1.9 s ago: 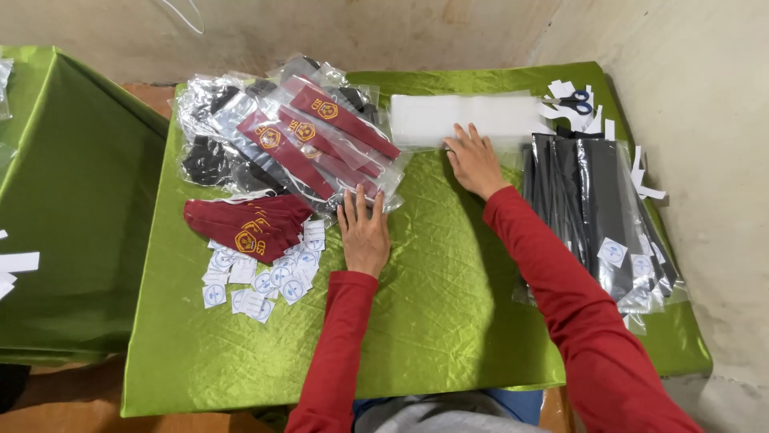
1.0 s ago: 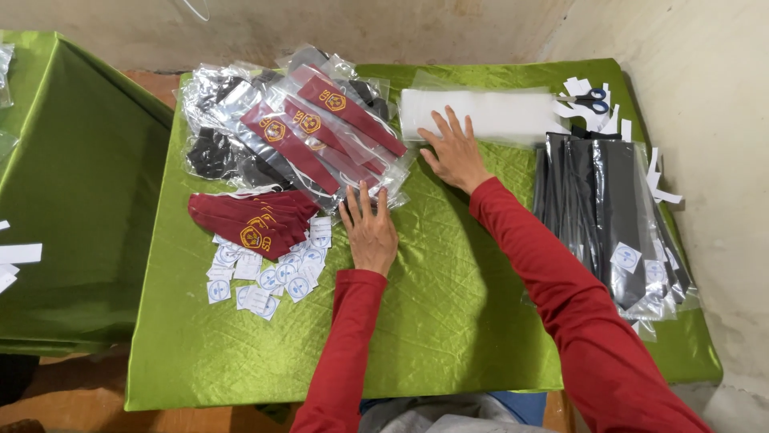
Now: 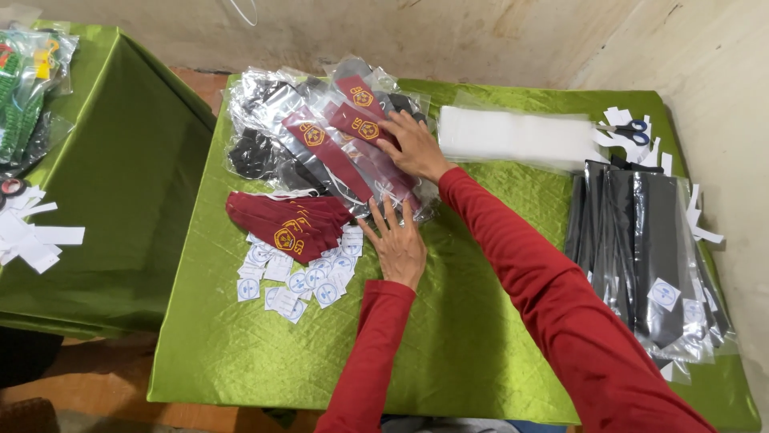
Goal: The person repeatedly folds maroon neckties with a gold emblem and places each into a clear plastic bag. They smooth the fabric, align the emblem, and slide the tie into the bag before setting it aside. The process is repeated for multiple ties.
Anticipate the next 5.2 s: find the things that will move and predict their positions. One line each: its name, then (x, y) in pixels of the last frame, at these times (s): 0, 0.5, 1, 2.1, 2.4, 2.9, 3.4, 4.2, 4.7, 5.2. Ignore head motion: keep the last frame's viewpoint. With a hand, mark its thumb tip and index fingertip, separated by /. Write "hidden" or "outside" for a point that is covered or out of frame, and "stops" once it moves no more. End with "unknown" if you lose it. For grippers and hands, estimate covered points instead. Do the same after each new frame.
maroon necktie with gold emblem and white loop: (272, 231) (272, 231) (272, 231) (272, 231) (272, 231) (266, 234) (248, 210) (474, 302) (505, 280) (483, 257)
bagged maroon necktie: (370, 111) (362, 136) (365, 136) (372, 130) stops
bagged maroon necktie: (384, 142) (386, 173) (372, 163) stops
left hand: (413, 225)/(404, 203) (411, 229)/(406, 208) (407, 227)/(407, 208) (320, 231)/(326, 217) (229, 213)/(197, 209) (234, 208)/(216, 198) (215, 186)/(179, 157) (439, 283)/(370, 261) (368, 249)/(343, 221) (372, 267)/(365, 246)
right hand: (377, 141)/(378, 126) (376, 178)/(371, 152) (373, 122)/(372, 97) (486, 296)/(479, 281) (511, 345)/(506, 332) (513, 346)/(508, 329) (511, 346)/(508, 328) (512, 332)/(501, 302) (534, 291)/(549, 262) (520, 266)/(532, 243)

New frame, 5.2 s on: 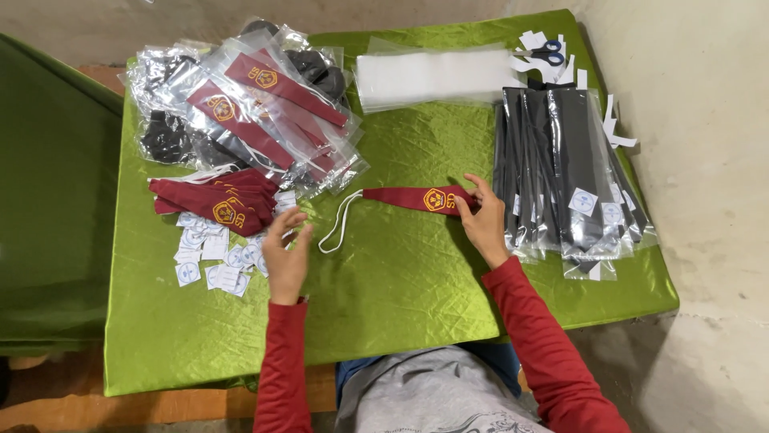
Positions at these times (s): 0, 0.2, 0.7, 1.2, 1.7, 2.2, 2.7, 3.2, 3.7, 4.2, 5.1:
maroon necktie with gold emblem and white loop: (418, 198) (420, 198) (410, 206) (406, 209) (401, 208) (392, 207) (398, 209) (396, 211) (398, 212) (407, 202) (402, 221)
left hand: (310, 227)/(298, 207) (334, 238)/(330, 232) (268, 224)/(257, 214) (397, 234)/(394, 208) (394, 233)/(377, 203) (387, 236)/(360, 207) (379, 241)/(363, 211) (357, 224)/(354, 205) (358, 225)/(357, 212) (356, 239)/(368, 225) (387, 260)/(364, 227)
right hand: (455, 200)/(462, 176) (461, 198)/(467, 177) (455, 190)/(464, 172) (406, 232)/(398, 206) (415, 222)/(423, 194) (443, 211)/(454, 186) (431, 212)/(441, 186) (424, 215)/(423, 194) (432, 211)/(430, 195) (477, 213)/(470, 216) (428, 220)/(435, 193)

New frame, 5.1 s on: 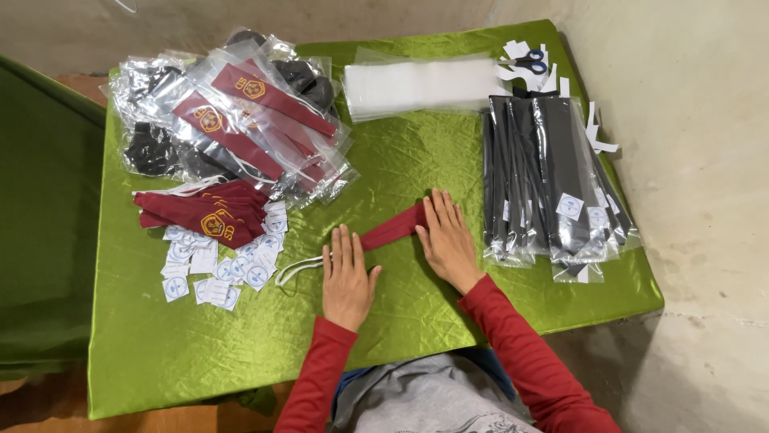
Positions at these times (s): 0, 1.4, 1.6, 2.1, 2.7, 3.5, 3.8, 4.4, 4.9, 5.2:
left hand: (378, 268)/(355, 236) (375, 270)/(369, 247) (391, 270)/(378, 244) (365, 257)/(355, 236) (366, 265)/(369, 256) (404, 297)/(383, 260) (406, 297)/(385, 260) (295, 320)/(298, 313) (287, 353)/(308, 317) (391, 283)/(381, 250)
right hand: (418, 227)/(425, 200) (389, 252)/(380, 228) (397, 255)/(388, 229) (426, 217)/(422, 196) (453, 210)/(452, 209) (398, 235)/(401, 206) (400, 241)/(402, 211) (418, 217)/(437, 185) (417, 217)/(435, 187) (400, 237)/(401, 209)

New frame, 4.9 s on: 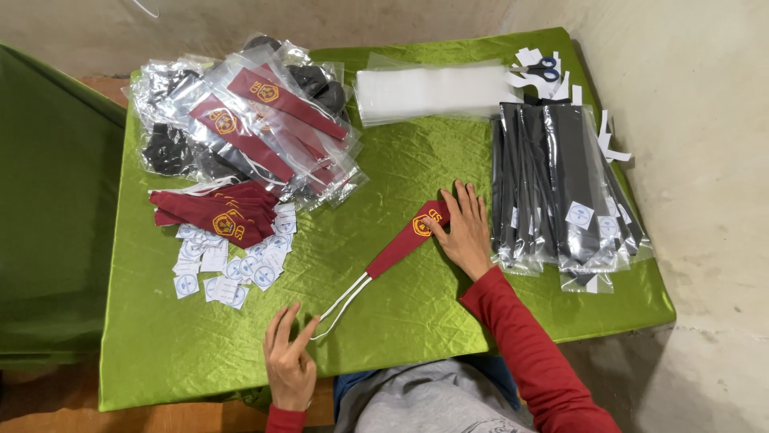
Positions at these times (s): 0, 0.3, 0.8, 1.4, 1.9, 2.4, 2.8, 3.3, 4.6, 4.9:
maroon necktie with gold emblem and white loop: (408, 238) (409, 238) (412, 235) (412, 237) (408, 240) (407, 240) (421, 224) (420, 225) (425, 220) (409, 226)
left hand: (292, 351)/(314, 316) (397, 285)/(388, 252) (410, 287)/(393, 254) (411, 286)/(394, 254) (383, 270)/(365, 277) (380, 270)/(364, 275) (420, 300)/(409, 314) (419, 285)/(408, 287) (413, 278)/(414, 277) (420, 276)/(434, 247)
right hand: (425, 220)/(443, 191) (407, 239)/(409, 211) (427, 217)/(436, 191) (436, 215)/(443, 189) (404, 247)/(398, 224) (397, 261)/(389, 236) (417, 244)/(401, 222) (436, 206)/(448, 191) (425, 277)/(427, 274) (445, 268)/(438, 273)

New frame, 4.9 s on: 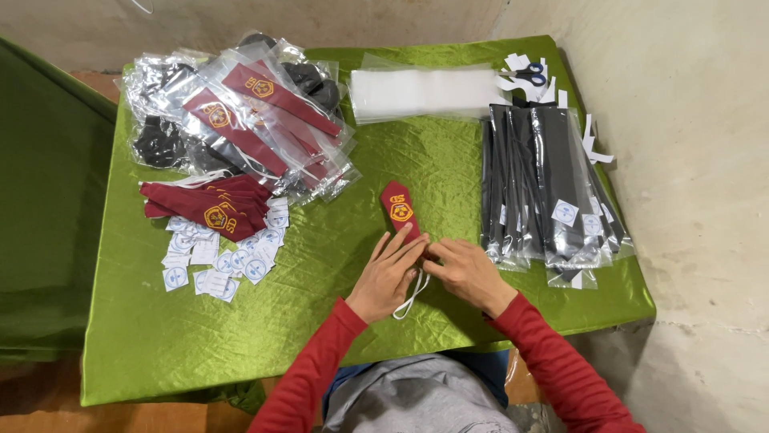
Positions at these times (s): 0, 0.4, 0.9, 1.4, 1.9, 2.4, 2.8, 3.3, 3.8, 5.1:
maroon necktie with gold emblem and white loop: (404, 221) (396, 242) (401, 243) (413, 250) (436, 283) (421, 255) (420, 248) stops
left hand: (413, 271)/(427, 241) (430, 254)/(427, 241) (428, 256)/(427, 253) (428, 256)/(422, 233) (440, 272)/(449, 271) (418, 260)/(427, 270) (415, 251)/(423, 267) (423, 278)/(418, 255) (431, 294)/(408, 255) (418, 275)/(420, 256)
right hand: (438, 263)/(431, 268) (437, 244)/(434, 239) (432, 253)/(433, 238) (433, 256)/(430, 253) (442, 216)/(439, 217) (422, 198)/(423, 199) (419, 195)/(424, 197) (418, 192)/(425, 197) (419, 195)/(423, 197) (450, 225)/(444, 215)

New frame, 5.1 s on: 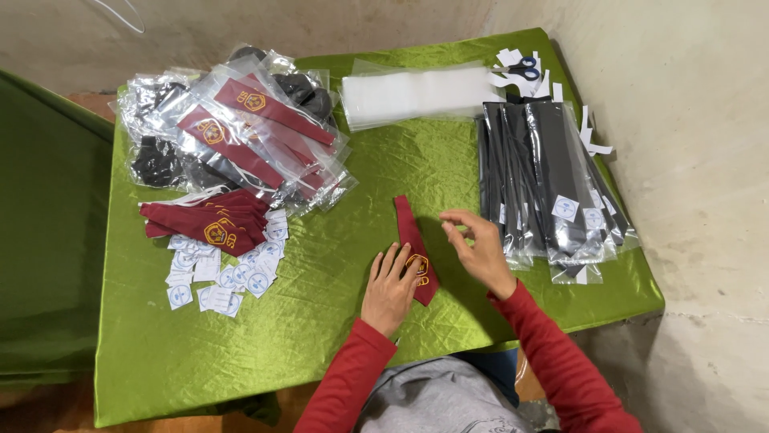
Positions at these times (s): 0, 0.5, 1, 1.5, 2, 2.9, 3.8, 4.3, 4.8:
clear plastic bag: hidden hidden hidden (409, 161) (398, 162) (391, 160) (403, 161) stops
left hand: (418, 278)/(419, 259) (419, 279)/(420, 258) (421, 276)/(418, 253) (391, 187)/(382, 182) (398, 190)/(383, 180) (398, 192)/(402, 192) (388, 199)/(387, 198) (381, 192)/(380, 196) (382, 191)/(381, 196)
right hand: (447, 227)/(441, 217) (450, 115)/(440, 97) (429, 121)/(438, 124) (426, 145)/(419, 143) (422, 176)/(429, 156) (413, 191)/(412, 190) (418, 194)/(409, 191) (416, 202)/(422, 195) (400, 211)/(402, 208)

